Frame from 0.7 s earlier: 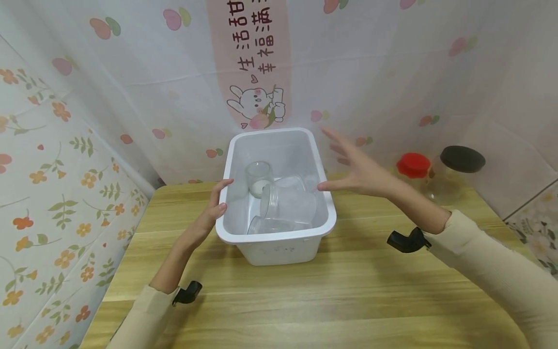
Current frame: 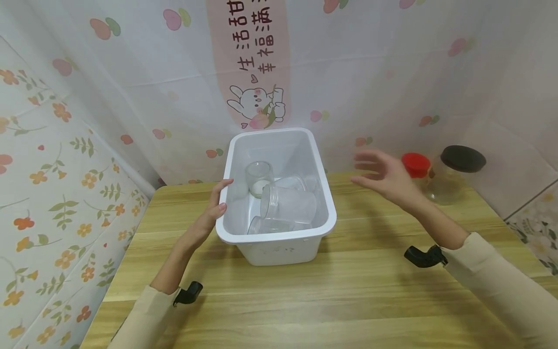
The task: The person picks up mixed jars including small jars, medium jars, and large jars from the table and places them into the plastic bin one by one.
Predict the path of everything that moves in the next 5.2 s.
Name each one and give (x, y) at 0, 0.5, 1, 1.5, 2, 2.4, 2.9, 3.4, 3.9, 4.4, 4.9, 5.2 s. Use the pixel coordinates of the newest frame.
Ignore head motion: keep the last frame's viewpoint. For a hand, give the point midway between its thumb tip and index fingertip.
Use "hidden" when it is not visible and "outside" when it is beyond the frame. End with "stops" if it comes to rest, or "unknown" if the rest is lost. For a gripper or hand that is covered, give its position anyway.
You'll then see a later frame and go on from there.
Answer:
right hand: (358, 168) (366, 172) (374, 174) (384, 174) (396, 174) (406, 175) (413, 176) (420, 178) (426, 175) (423, 170) (422, 165) (418, 163)

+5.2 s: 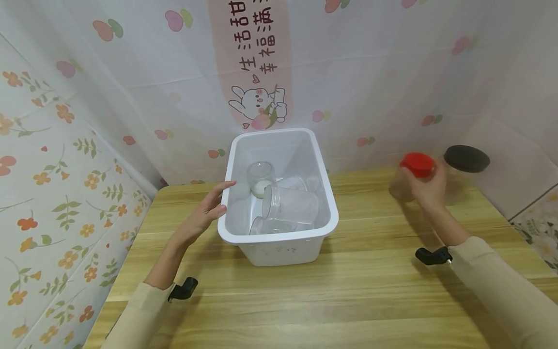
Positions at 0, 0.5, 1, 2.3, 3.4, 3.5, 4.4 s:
clear jar with red lid: (411, 177) (407, 179) (404, 179) (387, 177) (380, 177) (379, 176) (369, 166)
right hand: (421, 163) (414, 166) (410, 166) (392, 163) (385, 164) (384, 163) (372, 153)

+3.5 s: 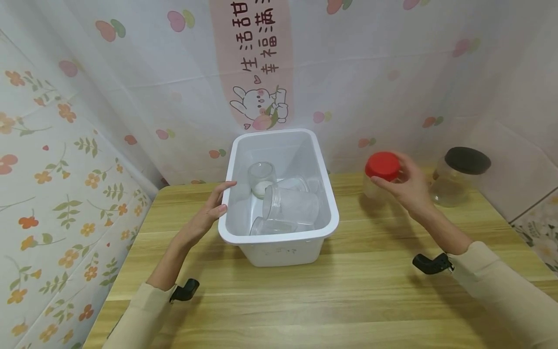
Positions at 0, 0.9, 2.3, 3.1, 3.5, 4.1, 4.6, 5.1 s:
clear jar with red lid: (380, 177) (371, 167) (354, 151) (342, 149) (338, 144) (328, 144) (316, 146) (309, 144)
right hand: (385, 165) (373, 154) (348, 141) (335, 140) (331, 135) (318, 136) (304, 139) (296, 138)

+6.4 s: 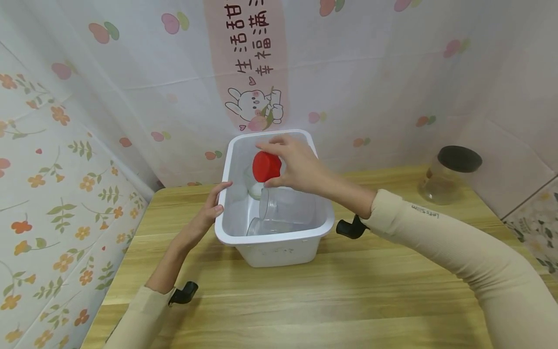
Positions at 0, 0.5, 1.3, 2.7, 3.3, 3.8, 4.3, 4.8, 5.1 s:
clear jar with red lid: (279, 168) (261, 177) stops
right hand: (263, 165) (278, 166) (323, 167) (384, 178) (405, 179) (424, 171) (438, 172) (465, 156) (470, 153)

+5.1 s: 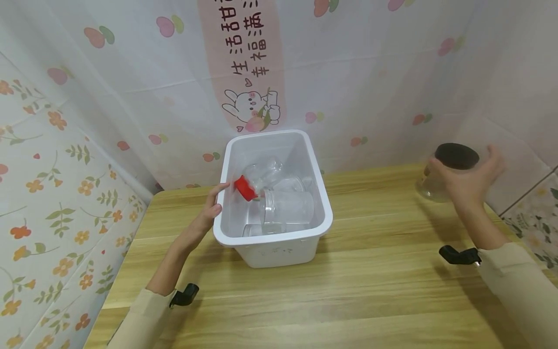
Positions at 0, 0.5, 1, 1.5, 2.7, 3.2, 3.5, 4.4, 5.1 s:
large clear jar with black lid: (446, 172) (446, 172) (447, 172) (446, 173) (433, 172) (425, 172) (421, 170) (399, 166) (383, 165)
right hand: (466, 150) (468, 154) (461, 154) (457, 156) (439, 158) (428, 158) (423, 156) (400, 151) (384, 153)

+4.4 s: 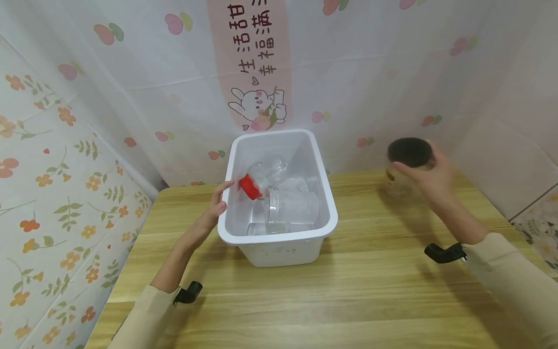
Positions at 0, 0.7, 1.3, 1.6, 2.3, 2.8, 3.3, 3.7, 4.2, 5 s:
large clear jar with black lid: (406, 168) (390, 167) (382, 165) (379, 164) (368, 160) (362, 154) (352, 143) (341, 139) (332, 134) (312, 131)
right hand: (408, 153) (391, 154) (382, 152) (378, 151) (367, 146) (358, 142) (349, 131) (333, 129) (323, 125) (302, 124)

